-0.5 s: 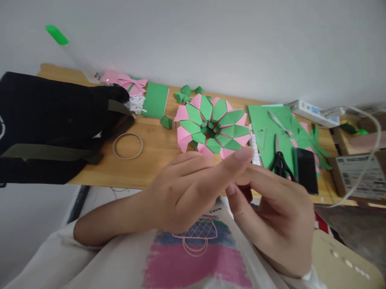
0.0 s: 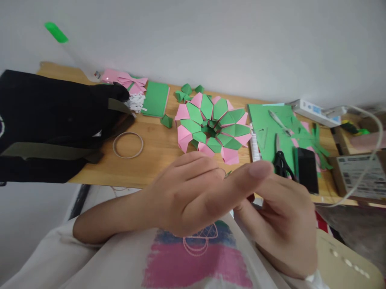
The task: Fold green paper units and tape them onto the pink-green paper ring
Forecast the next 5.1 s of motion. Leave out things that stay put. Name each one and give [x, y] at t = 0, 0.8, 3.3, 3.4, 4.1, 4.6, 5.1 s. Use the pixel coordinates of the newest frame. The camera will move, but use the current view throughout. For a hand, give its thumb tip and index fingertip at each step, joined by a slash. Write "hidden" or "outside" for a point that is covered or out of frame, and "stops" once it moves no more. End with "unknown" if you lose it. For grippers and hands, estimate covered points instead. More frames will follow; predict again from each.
folded green paper unit: [228, 175] [178, 158] [175, 175] [176, 177] [183, 169] [187, 169] [189, 164]
right hand: [231, 185]/[234, 202] [248, 161]/[253, 178] [200, 177]/[184, 168] [201, 178]/[186, 173] [208, 178]/[194, 172] [209, 176]/[203, 160] [207, 175]/[200, 151]

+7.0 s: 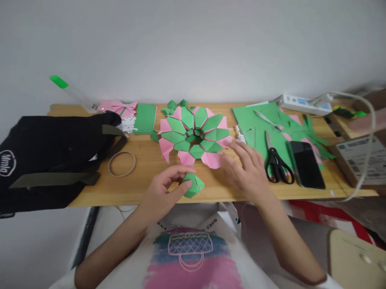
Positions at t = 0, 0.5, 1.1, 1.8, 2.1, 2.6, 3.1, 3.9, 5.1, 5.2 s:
folded green paper unit: [193, 185] [164, 177] [152, 165] [153, 166] [154, 166] [158, 166] [160, 165] [158, 165] stops
pink-green paper ring: [194, 136] [190, 141] [184, 142] [185, 141] [184, 142] [183, 141] [183, 141] [184, 141] [188, 141] [188, 141]
left hand: [193, 182]/[195, 175] [162, 173]/[164, 167] [146, 166]/[151, 157] [148, 167]/[153, 159] [149, 166]/[153, 158] [152, 167]/[160, 156] [155, 165]/[162, 156] [155, 164]/[163, 154] [168, 164]/[164, 139] [169, 166]/[166, 141]
right hand: [226, 166]/[217, 156] [190, 162]/[185, 163] [175, 165]/[171, 161] [176, 165]/[173, 162] [176, 165]/[173, 163] [177, 165]/[173, 163] [175, 165]/[172, 164] [175, 165]/[169, 162] [175, 163]/[175, 166] [176, 163]/[175, 166]

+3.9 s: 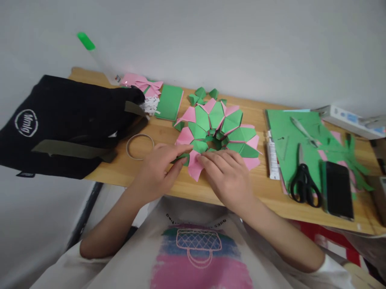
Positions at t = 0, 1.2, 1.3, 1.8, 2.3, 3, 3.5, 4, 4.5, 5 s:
folded green paper unit: [183, 159] [180, 161] [182, 162] [221, 178] stops
pink-green paper ring: [216, 139] [221, 139] [221, 139] [227, 139] stops
thin roll of tape: [140, 147] [140, 147] [140, 147] [140, 147] [140, 146] [209, 223] [218, 222] [225, 214] [218, 234] [202, 168]
black-handled scissors: [303, 177] [303, 177] [303, 177] [303, 177] [303, 177] [303, 177] [303, 177] [303, 177] [302, 176] outside
left hand: [184, 159]/[195, 149] [196, 160]/[194, 132] [195, 163]/[196, 134] [196, 162]/[199, 150] [162, 155]/[162, 153] [186, 264]/[184, 261] [209, 236]/[225, 231] unknown
right hand: [204, 164]/[196, 158] [206, 162]/[202, 164] [207, 162]/[202, 164] [225, 164]/[215, 163] [263, 173]/[251, 168] [222, 208]/[211, 203] [239, 219]/[223, 211] [241, 206]/[224, 195] [307, 186]/[309, 193] outside/[355, 196]

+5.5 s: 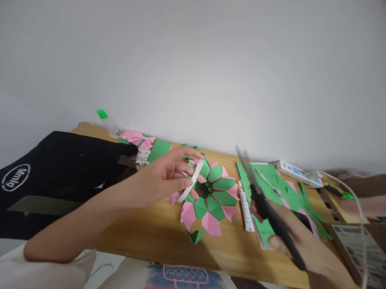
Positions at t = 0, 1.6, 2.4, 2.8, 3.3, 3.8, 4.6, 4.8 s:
folded green paper unit: [195, 236] [195, 236] [195, 236] [195, 236] [195, 236] [202, 224] [214, 202] [215, 199]
pink-green paper ring: [206, 191] [206, 191] [206, 191] [206, 191] [205, 192] [207, 191] [212, 180] [213, 178]
thin roll of tape: [191, 181] [197, 198] [147, 198] [131, 199] stops
black-handled scissors: [261, 202] hidden [271, 226] [273, 229] stops
left hand: [196, 181]/[202, 163] [204, 194]/[211, 189] unknown

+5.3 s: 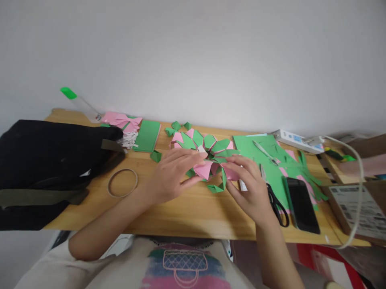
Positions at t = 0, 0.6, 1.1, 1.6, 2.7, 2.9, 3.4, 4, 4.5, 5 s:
folded green paper unit: [217, 185] [228, 190] [228, 196] [223, 201] hidden hidden [205, 206] [201, 203] stops
pink-green paper ring: [207, 157] [207, 161] [206, 167] [204, 167] [198, 165] [199, 165] [197, 164] [194, 161] [195, 165] [191, 163]
small piece of white tape: [201, 150] [223, 166] [194, 183] hidden hidden hidden hidden [183, 170] [199, 190] [191, 198]
left hand: [202, 173]/[206, 161] [218, 188]/[226, 175] [199, 205]/[200, 189] [206, 199]/[199, 174] [202, 199]/[196, 170] [201, 199]/[194, 170] [196, 200]/[186, 170] [188, 195]/[183, 170] [192, 200]/[186, 168] [191, 199]/[186, 168]
right hand: [227, 177]/[221, 165] [226, 202]/[226, 195] [217, 201]/[214, 208] [213, 205]/[213, 215] [200, 204]/[205, 211] [201, 202]/[205, 214] [208, 197]/[208, 222] [185, 168]/[183, 171] [205, 187]/[205, 195] [198, 195]/[198, 199]

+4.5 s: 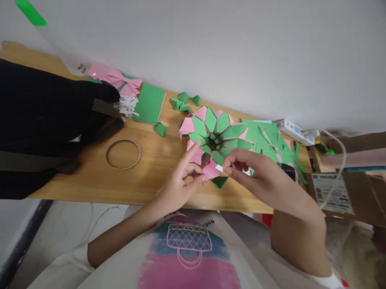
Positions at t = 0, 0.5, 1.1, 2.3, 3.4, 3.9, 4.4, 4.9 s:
folded green paper unit: [220, 181] [218, 180] [220, 178] [213, 179] [213, 170] stops
small piece of white tape: [219, 168] [206, 175] [205, 174] [204, 173] [201, 173] [200, 171] hidden hidden
left hand: [208, 177]/[203, 145] [208, 176]/[205, 144] [205, 177]/[205, 148] [200, 171]/[194, 144] [201, 177]/[199, 176] [197, 176]/[199, 174] [196, 175]/[199, 173] [200, 176]/[200, 176]
right hand: [226, 165]/[225, 173] [214, 173]/[213, 177] [211, 171]/[210, 176] [220, 185]/[217, 182] [205, 175]/[201, 195] [203, 176]/[201, 197] stops

